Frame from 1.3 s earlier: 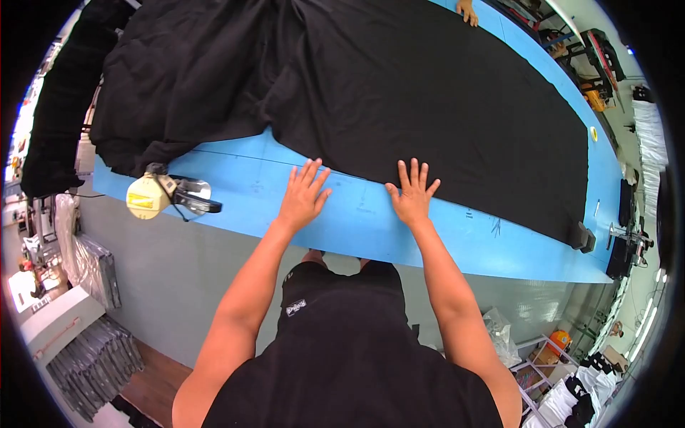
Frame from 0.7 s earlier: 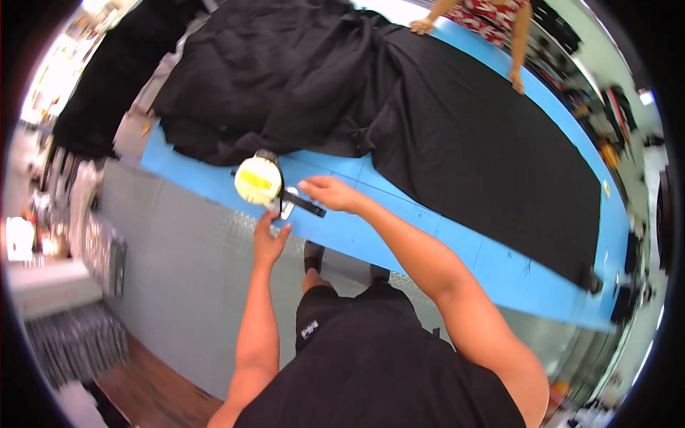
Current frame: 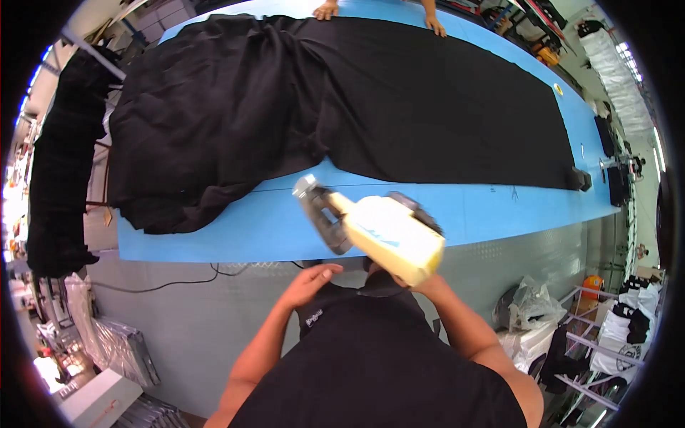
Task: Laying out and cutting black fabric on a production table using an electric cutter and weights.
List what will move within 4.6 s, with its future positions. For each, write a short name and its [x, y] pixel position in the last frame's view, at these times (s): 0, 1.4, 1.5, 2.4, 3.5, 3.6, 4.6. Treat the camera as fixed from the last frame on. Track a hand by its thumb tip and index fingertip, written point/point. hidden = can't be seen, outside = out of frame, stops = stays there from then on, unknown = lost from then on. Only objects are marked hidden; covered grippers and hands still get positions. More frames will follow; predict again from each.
cream electric fabric cutter: [377, 230] [459, 214] [458, 210] [444, 103] [408, 8] [410, 6] [297, 234]
long black fabric sheet: [316, 102] [345, 109] [343, 110] [231, 105] stops
left hand: [329, 272]/[339, 270] [391, 188]/[396, 184] [390, 189]/[395, 184] [386, 190]/[387, 187] [379, 190]/[385, 198] [379, 190]/[385, 197] [288, 311]/[290, 320]
right hand: [385, 262]/[377, 250] [442, 243]/[444, 243] [442, 237]/[444, 239] [430, 127]/[430, 128] [396, 19]/[400, 24] [397, 17]/[400, 21] [323, 249]/[306, 240]

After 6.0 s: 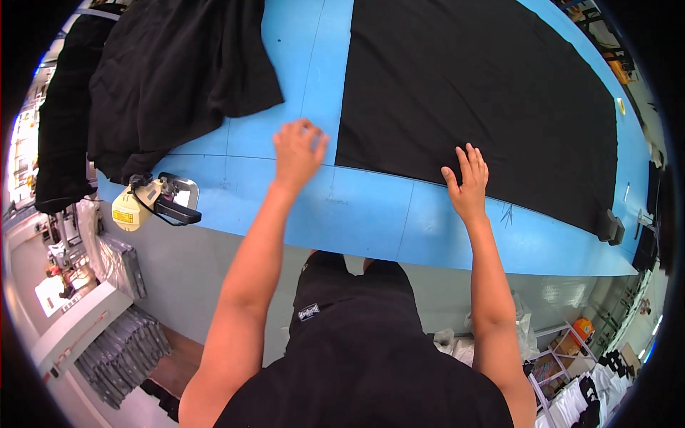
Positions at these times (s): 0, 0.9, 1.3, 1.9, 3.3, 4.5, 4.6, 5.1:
long black fabric sheet: [177, 70] [177, 70] [177, 70] [177, 70] [174, 46] outside [575, 9] [560, 89]
left hand: [314, 133]/[308, 129] [330, 163]/[320, 172] [434, 106]/[427, 82] [450, 48]/[443, 24] [250, 60]/[246, 54] unknown
right hand: [442, 167]/[456, 148] [406, 157]/[422, 124] [385, 170]/[402, 135] [462, 177]/[486, 158] [310, 83]/[321, 75] unknown

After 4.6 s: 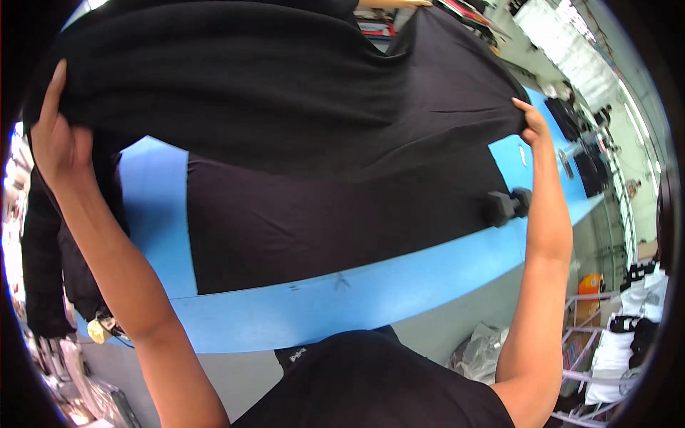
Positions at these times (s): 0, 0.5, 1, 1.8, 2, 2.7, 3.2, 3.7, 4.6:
long black fabric sheet: [268, 91] [344, 150] [366, 164] [383, 166] [385, 164] [422, 154] [444, 163] [460, 167] [449, 186]
black hex dumbbell: [507, 207] [507, 207] [508, 207] [537, 221] [538, 223] [543, 216] stops
left hand: [58, 79]/[66, 63] [212, 212]/[210, 210] [365, 249]/[354, 242] [395, 217]/[388, 228] [397, 215]/[390, 226] [396, 202]/[400, 208] [413, 230]/[418, 233] [406, 225]/[409, 228] [400, 252]/[401, 259]
right hand: [509, 97]/[501, 99] [503, 174]/[508, 167] [503, 210]/[499, 199] [537, 224]/[532, 220] [539, 225]/[534, 220] [498, 176]/[496, 175] [520, 198]/[519, 194] [520, 192]/[520, 197] [511, 215]/[513, 220]

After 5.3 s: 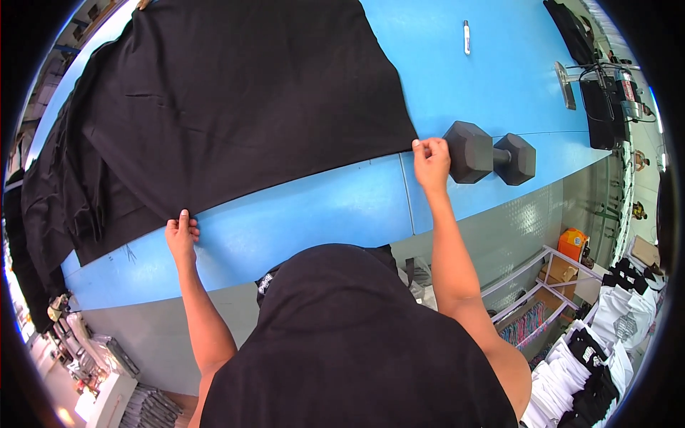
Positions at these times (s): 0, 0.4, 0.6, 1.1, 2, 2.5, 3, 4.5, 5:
long black fabric sheet: [209, 112] [202, 116] [183, 128] [174, 149] [192, 120] [192, 120] [192, 120] [192, 120] [94, 178]
black hex dumbbell: [490, 155] [490, 155] [490, 155] [490, 155] [490, 155] [490, 155] [486, 157] [346, 139] [358, 132]
left hand: [183, 209]/[185, 222] [183, 209]/[185, 223] [187, 211]/[189, 223] [192, 211]/[193, 228] [253, 161]/[232, 137] unknown
right hand: [417, 140]/[421, 146] [412, 143]/[417, 148] [396, 137]/[412, 122] unknown

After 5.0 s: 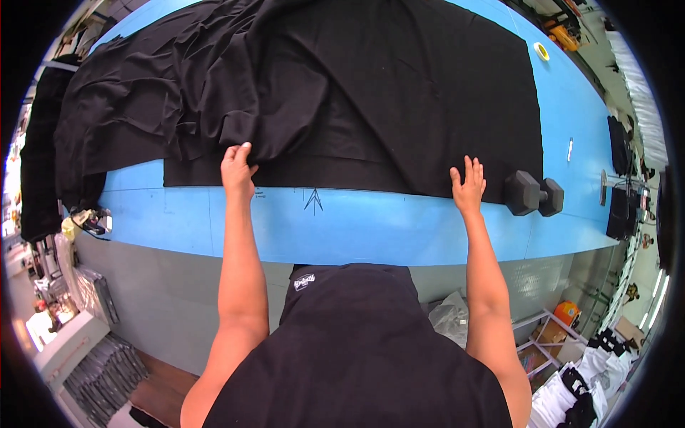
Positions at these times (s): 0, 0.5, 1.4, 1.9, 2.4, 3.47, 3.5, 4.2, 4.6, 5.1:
long black fabric sheet: [289, 91] [284, 110] [277, 123] [273, 123] [267, 109] [211, 93] [208, 96] [197, 114] [201, 122] [201, 121]
left hand: [243, 144]/[243, 149] [179, 179]/[182, 176] [188, 166]/[188, 174] [203, 176]/[194, 191] [206, 179]/[195, 192] [144, 159]/[143, 154] [140, 159]/[139, 154] [147, 168]/[154, 176] [133, 185]/[137, 190] [138, 179]/[140, 189]

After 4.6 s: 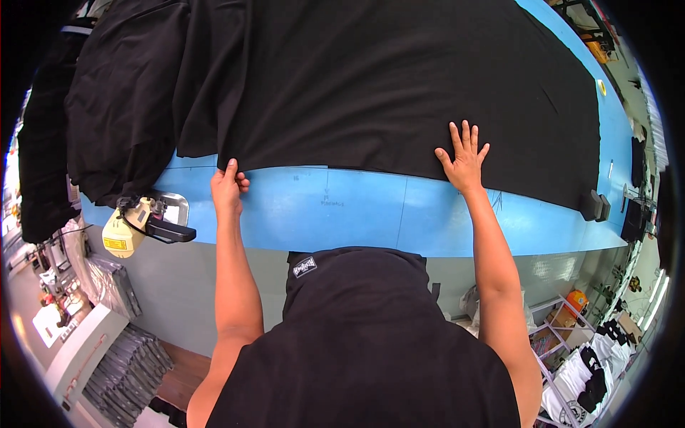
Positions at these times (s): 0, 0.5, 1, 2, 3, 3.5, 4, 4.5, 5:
cream electric fabric cutter: [136, 227] [136, 227] [136, 227] [136, 227] [136, 227] [136, 227] [141, 225] [144, 239] [364, 284]
long black fabric sheet: [300, 86] [305, 84] [299, 91] [267, 53] [267, 53] [267, 53] [267, 53] [267, 53] [281, 50]
left hand: [233, 156]/[236, 164] [250, 149]/[251, 163] [249, 159]/[245, 177] [365, 100]/[364, 73] [338, 181]/[343, 155] [306, 218]/[296, 191] [197, 242]/[188, 236] [206, 262]/[219, 253] [306, 158]/[307, 153]

